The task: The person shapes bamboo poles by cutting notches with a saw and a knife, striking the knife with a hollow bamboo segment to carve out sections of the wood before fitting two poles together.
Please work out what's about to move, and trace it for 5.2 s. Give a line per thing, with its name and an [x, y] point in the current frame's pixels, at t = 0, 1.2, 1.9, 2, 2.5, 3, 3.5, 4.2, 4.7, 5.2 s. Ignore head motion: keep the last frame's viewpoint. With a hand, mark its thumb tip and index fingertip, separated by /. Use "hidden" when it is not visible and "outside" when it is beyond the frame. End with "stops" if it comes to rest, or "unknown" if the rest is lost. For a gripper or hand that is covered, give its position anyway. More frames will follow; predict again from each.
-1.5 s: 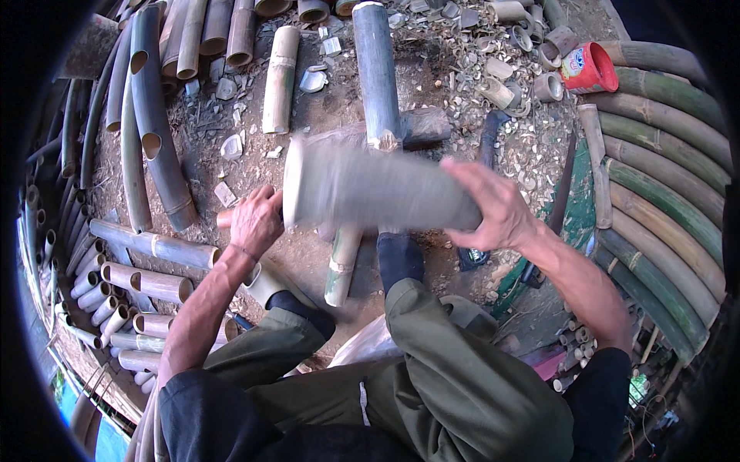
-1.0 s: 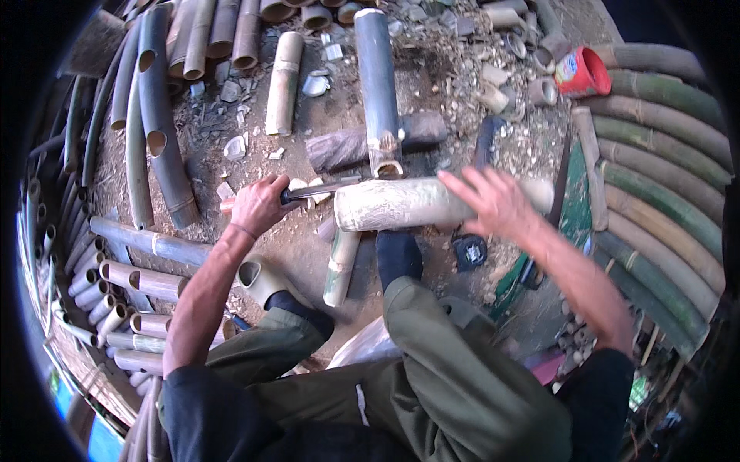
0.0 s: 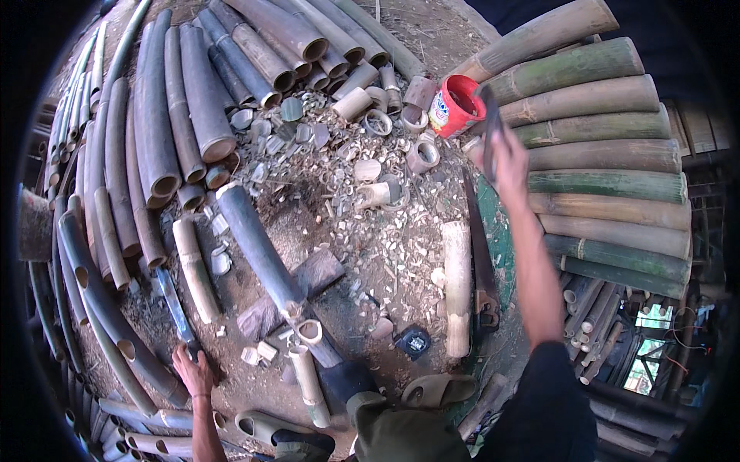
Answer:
short carving knife with dark curved handle: [491, 129] [357, 317] [336, 349] [332, 340] [319, 311] [299, 383] [292, 327] [341, 368] [312, 383] [288, 378]
left hand: [199, 354]/[182, 344] [345, 327]/[373, 314] [343, 338]/[351, 340] [339, 329]/[357, 332] [302, 332]/[332, 332] [322, 399]/[314, 387] [302, 334]/[297, 338] [366, 400]/[347, 390] [318, 413]/[304, 393] [277, 395]/[277, 383]
right hand: [495, 134]/[486, 129] [377, 334]/[360, 318] [359, 361]/[351, 339] [361, 348]/[353, 332] [332, 330]/[331, 324] [300, 361]/[305, 382] [331, 322]/[308, 323] [337, 353]/[338, 360] [320, 362]/[315, 370] [309, 363]/[299, 370]

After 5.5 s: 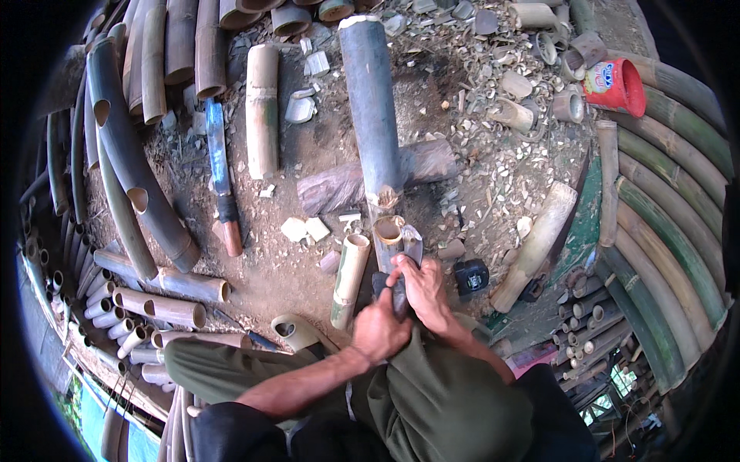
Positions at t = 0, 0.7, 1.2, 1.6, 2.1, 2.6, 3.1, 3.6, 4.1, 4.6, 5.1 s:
short carving knife with dark curved handle: [401, 289] [377, 240] [386, 293] [442, 258] [438, 200] [450, 230] [464, 248] [391, 275] [462, 263] [431, 280] [410, 281]
left hand: [403, 319]/[388, 294] [356, 247]/[347, 240] [394, 334]/[357, 311] [436, 234]/[429, 260] [391, 213]/[410, 210] [393, 227]/[415, 218] [419, 245]/[442, 248] [385, 254]/[381, 266] [425, 245]/[448, 237] [410, 250]/[431, 249] [400, 251]/[410, 277]
right hand: [397, 259]/[392, 266] [400, 226]/[384, 222] [393, 279]/[382, 269] [438, 267]/[436, 244] [413, 235]/[417, 233] [424, 253]/[426, 247] [446, 266]/[446, 252] [380, 284]/[390, 270] [447, 274]/[447, 249] [429, 288]/[430, 259] [407, 291]/[409, 271]

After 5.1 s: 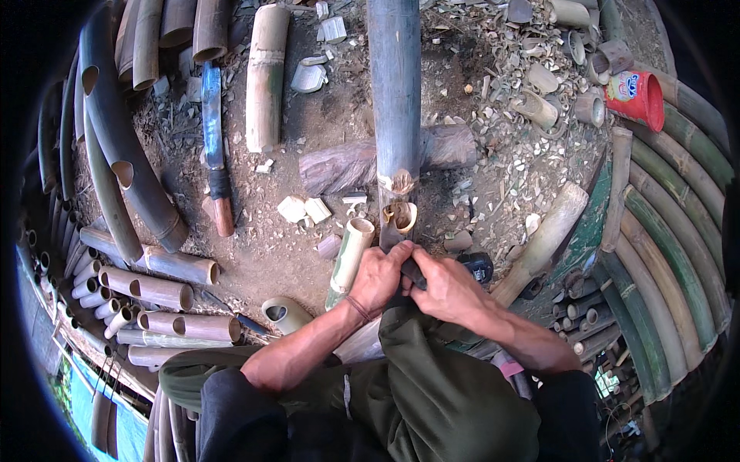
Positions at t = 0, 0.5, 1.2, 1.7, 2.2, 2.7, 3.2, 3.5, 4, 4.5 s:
short carving knife with dark curved handle: [415, 274] [431, 262] [452, 247] [343, 260] [348, 246] [404, 209] [371, 281] [414, 276] [351, 272] [353, 272]
left hand: [406, 241]/[414, 269] [429, 241]/[430, 263] [433, 287]/[431, 260] [333, 289]/[322, 269] [319, 272]/[310, 253] [402, 217]/[393, 219] [350, 311]/[346, 287] [418, 307]/[400, 287] [311, 286]/[320, 265] [316, 287]/[325, 268]
right hand: [411, 284]/[414, 263] [431, 274]/[432, 241] [430, 250]/[448, 242] [349, 236]/[338, 250] [358, 223]/[338, 236] [419, 214]/[404, 203] [382, 261]/[373, 260] [409, 242]/[405, 249] [380, 258]/[362, 257] [384, 259]/[365, 257]

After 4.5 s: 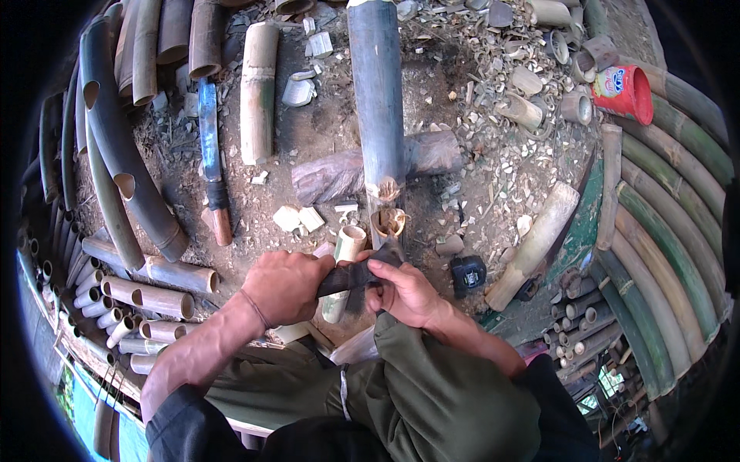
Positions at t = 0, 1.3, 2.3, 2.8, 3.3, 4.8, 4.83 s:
short carving knife with dark curved handle: [345, 277] [369, 191] [451, 230] [429, 236] [456, 209] [338, 273] [335, 271]
left hand: [310, 292]/[318, 274] [390, 214]/[378, 205] [402, 221]/[422, 210] [405, 220]/[427, 229] [401, 216]/[428, 208] [306, 289]/[311, 268] [305, 289]/[309, 269]
right hand: [374, 263]/[357, 262] [407, 213]/[383, 209] [428, 246]/[423, 225] [432, 248]/[433, 238] [442, 231]/[441, 227] [381, 260]/[354, 257] [378, 260]/[352, 258]

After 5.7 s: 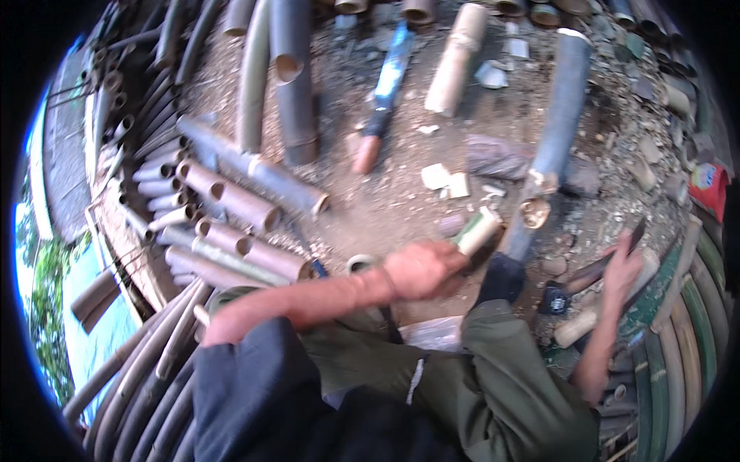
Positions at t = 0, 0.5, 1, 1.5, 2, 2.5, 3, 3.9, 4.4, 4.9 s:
thick pale bamboo mallet: [604, 305] [604, 305] [610, 295] [671, 337] [656, 382] [586, 309] [588, 315] [644, 331] [644, 353] [582, 304]
short carving knife with dark curved handle: [601, 263] [620, 237] stops
chisel with blue handle: [314, 264] [316, 269] [418, 202] [490, 210] [504, 214] [490, 217] [493, 229] [500, 254] [505, 244] [542, 253]
left hand: [451, 283]/[452, 259] [322, 273]/[326, 268] [417, 179]/[419, 168] [485, 180]/[476, 171] [507, 192]/[498, 182] [516, 192]/[508, 180] [540, 214]/[544, 192] [498, 237]/[500, 232] [503, 228]/[502, 221] [543, 225]/[550, 207]
right hand: [619, 231]/[610, 246] [572, 271]/[596, 265] [587, 298]/[613, 310] [631, 363]/[651, 327] [608, 425]/[681, 348] [602, 338]/[663, 326] [588, 325]/[632, 322] [600, 372]/[681, 312] [600, 384]/[694, 320] [599, 317]/[639, 313]

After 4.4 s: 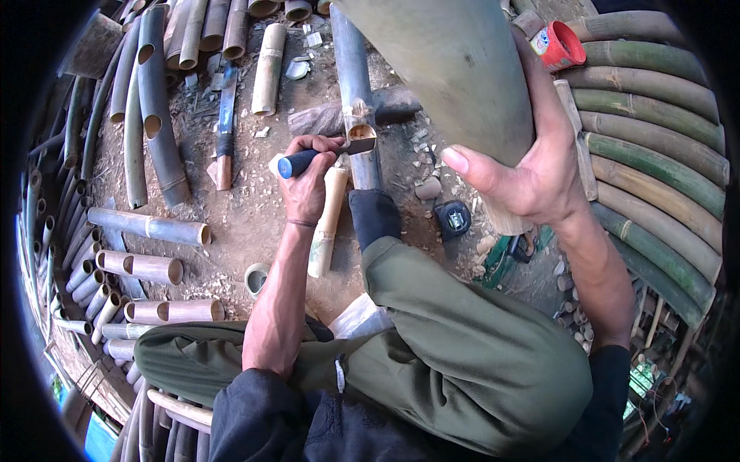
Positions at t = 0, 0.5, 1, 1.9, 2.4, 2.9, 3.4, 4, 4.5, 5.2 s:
thick pale bamboo mallet: [468, 87] [346, 98] [451, 105] [494, 116] [548, 165] [480, 143] [429, 144] [519, 109] [468, 106] [457, 189]
chisel with blue handle: [326, 155] [364, 143] [402, 133] [340, 140] [410, 119] [386, 116] [386, 112] [385, 105] [378, 112] [264, 204]
left hand: [331, 154]/[324, 147] [368, 136]/[365, 118] [418, 166]/[433, 137] [354, 109]/[355, 130] [414, 124]/[428, 95] [389, 128]/[400, 99] [317, 144]/[319, 132] [403, 114]/[391, 87] [392, 118]/[384, 97] [309, 176]/[281, 160]
right hand: [457, 155]/[489, 25] [436, 140]/[381, 47] [454, 192]/[472, 96] [486, 191]/[525, 101] [524, 215]/[552, 163] [467, 199]/[506, 127] [416, 181]/[401, 92] [489, 151]/[527, 65] [463, 168]/[502, 84] [449, 226]/[474, 188]

